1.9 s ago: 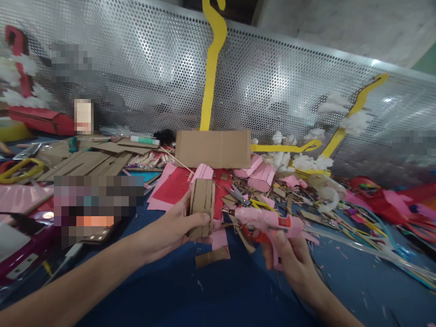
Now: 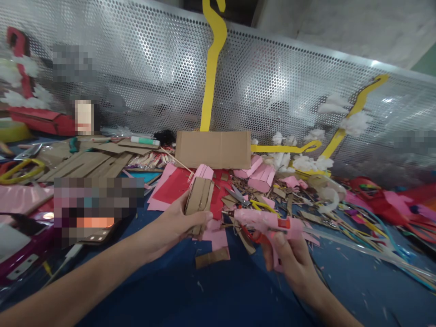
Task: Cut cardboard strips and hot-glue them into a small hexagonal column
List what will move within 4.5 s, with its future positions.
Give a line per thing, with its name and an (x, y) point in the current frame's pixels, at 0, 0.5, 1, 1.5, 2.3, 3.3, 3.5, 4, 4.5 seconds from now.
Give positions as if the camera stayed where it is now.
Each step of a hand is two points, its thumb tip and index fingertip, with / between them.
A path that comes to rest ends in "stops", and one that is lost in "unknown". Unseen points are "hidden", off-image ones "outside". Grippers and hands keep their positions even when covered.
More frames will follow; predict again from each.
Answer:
right hand: (274, 232)/(258, 243) (272, 232)/(258, 241) (270, 231)/(267, 264) (270, 233)/(264, 255) (270, 234)/(265, 260) (269, 235)/(266, 260) (268, 234)/(265, 257) (267, 236)/(264, 255) (267, 236)/(265, 262)

